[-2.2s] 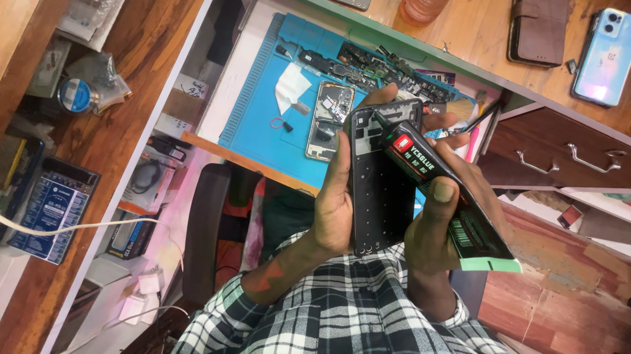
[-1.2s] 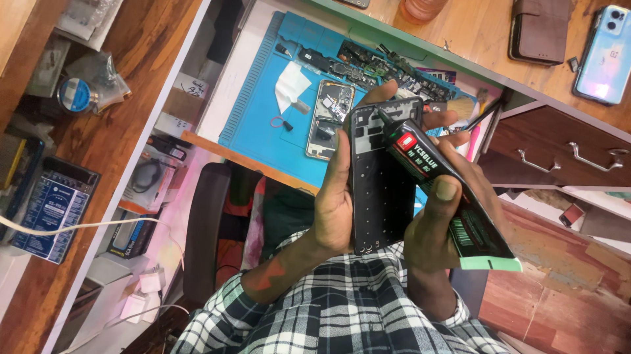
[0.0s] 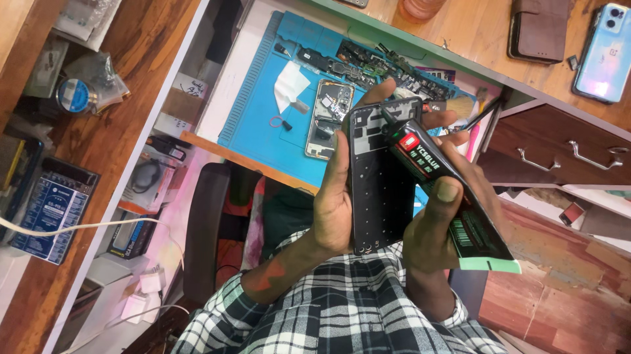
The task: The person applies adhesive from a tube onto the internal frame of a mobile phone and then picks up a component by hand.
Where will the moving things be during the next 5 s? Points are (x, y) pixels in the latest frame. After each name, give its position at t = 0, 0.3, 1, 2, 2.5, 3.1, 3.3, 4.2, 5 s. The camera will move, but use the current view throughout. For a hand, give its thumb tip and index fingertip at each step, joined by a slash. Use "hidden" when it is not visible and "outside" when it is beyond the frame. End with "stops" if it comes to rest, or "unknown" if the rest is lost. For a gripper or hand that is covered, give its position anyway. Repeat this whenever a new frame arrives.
black and green glue tube: (454, 197) (454, 197) (455, 196) (457, 194) (464, 192) (468, 193) (463, 192) (472, 188) (470, 189)
right hand: (452, 181)/(445, 149) (452, 182)/(447, 150) (456, 182)/(451, 150) (459, 181)/(458, 143) (468, 181)/(466, 145) (469, 182)/(464, 148) (464, 180)/(459, 146) (473, 175)/(469, 148) (473, 173)/(468, 148)

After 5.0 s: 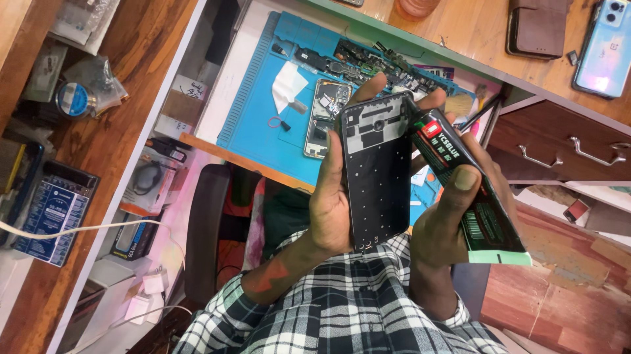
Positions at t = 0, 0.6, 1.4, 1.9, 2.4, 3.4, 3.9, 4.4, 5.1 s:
black phone frame: (379, 171) (379, 171) (379, 170) (378, 167) (388, 158) (385, 158) (384, 148) stops
black and green glue tube: (469, 186) (471, 186) (468, 184) (464, 191) (459, 143) (581, 148) (417, 216) (405, 210) (405, 209)
left hand: (324, 130)/(378, 82) (326, 131)/(377, 88) (332, 136)/(380, 98) (335, 141)/(378, 98) (388, 205)/(295, 99) (352, 115)/(407, 93) (351, 113)/(398, 83) (347, 112)/(398, 84) (345, 113)/(398, 85)
right hand: (471, 169)/(467, 144) (473, 170)/(470, 144) (471, 170)/(468, 146) (467, 178)/(466, 152) (486, 157)/(456, 127) (608, 158)/(570, 113) (399, 206)/(403, 174) (385, 189)/(388, 167) (389, 189)/(389, 169)

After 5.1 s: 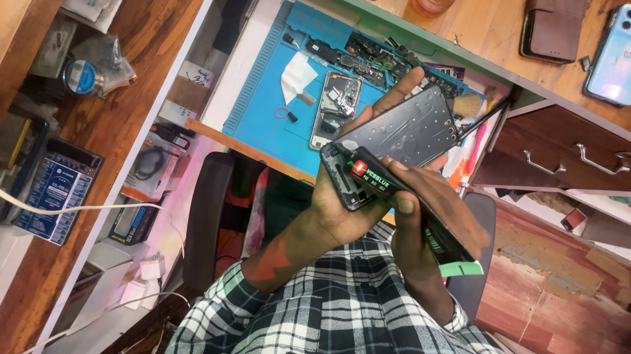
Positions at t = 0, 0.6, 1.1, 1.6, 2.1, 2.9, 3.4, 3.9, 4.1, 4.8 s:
black and green glue tube: (415, 207) (415, 207) (418, 205) (416, 207) (424, 202) (424, 204) (434, 198) stops
right hand: (400, 187)/(400, 167) (399, 184)/(401, 165) (401, 183)/(403, 166) (402, 186)/(404, 164) (410, 181)/(411, 164) (413, 181)/(415, 164) (422, 178)/(420, 163) (427, 179)/(425, 157) stops

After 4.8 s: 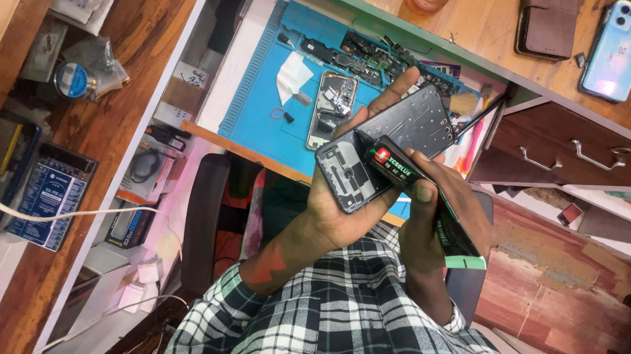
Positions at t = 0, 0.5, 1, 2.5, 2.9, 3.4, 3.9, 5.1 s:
black and green glue tube: (431, 199) (438, 192) (437, 193) (452, 185) (454, 183) (456, 182) (466, 178) (470, 176)
right hand: (423, 176)/(423, 159) (426, 172)/(426, 157) (431, 167)/(429, 152) (446, 162)/(443, 146) (448, 160)/(446, 146) (452, 158)/(449, 142) (459, 153)/(457, 141) (466, 154)/(464, 138)

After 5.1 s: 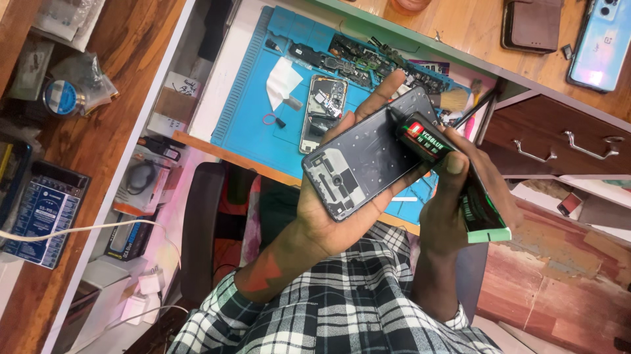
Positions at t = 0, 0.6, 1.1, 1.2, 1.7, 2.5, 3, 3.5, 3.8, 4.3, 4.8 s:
black and green glue tube: (460, 174) (465, 173) (474, 167) (471, 169) (476, 167) (483, 162) (487, 162) (486, 163) (487, 163) (483, 164) (490, 172)
right hand: (454, 152)/(454, 136) (461, 147)/(459, 135) (470, 141)/(466, 130) (468, 144)/(466, 131) (475, 140)/(471, 129) (483, 136)/(479, 126) (487, 138)/(482, 126) (488, 135)/(485, 126) (490, 137)/(486, 126) (485, 139)/(483, 127) (495, 153)/(491, 137)

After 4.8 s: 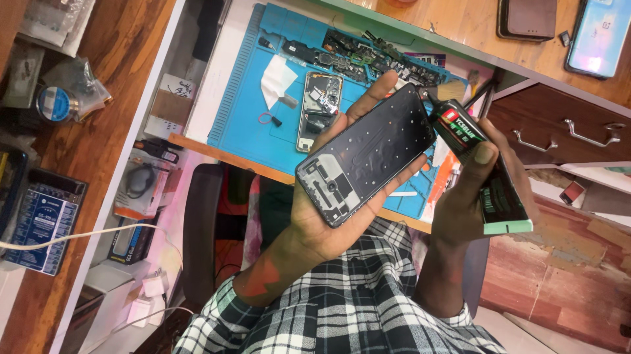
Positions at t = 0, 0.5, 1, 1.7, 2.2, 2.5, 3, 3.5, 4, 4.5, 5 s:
black phone frame: (366, 154) (366, 156) (364, 155) (363, 156) (365, 157) (366, 157) (371, 161) (375, 167) (376, 172) stops
black and green glue tube: (484, 165) (475, 162) (470, 161) (487, 168) (484, 167) (484, 167) (553, 173) (524, 198) (512, 197) (500, 194) (494, 195)
left hand: (334, 113)/(387, 87) (334, 115)/(386, 90) (334, 118)/(383, 95) (334, 116)/(383, 94) (335, 116)/(389, 89) (336, 116)/(390, 91) (330, 124)/(383, 95) (328, 139)/(384, 110) (333, 147)/(398, 127) (338, 149)/(403, 125) (338, 151)/(397, 130)
right hand: (488, 146)/(483, 129) (479, 140)/(478, 124) (474, 136)/(471, 119) (490, 143)/(487, 127) (486, 149)/(487, 131) (486, 149)/(486, 132) (572, 181)/(555, 143) (540, 198)/(539, 163) (526, 195)/(531, 158) (510, 189)/(521, 155) (507, 182)/(512, 147)

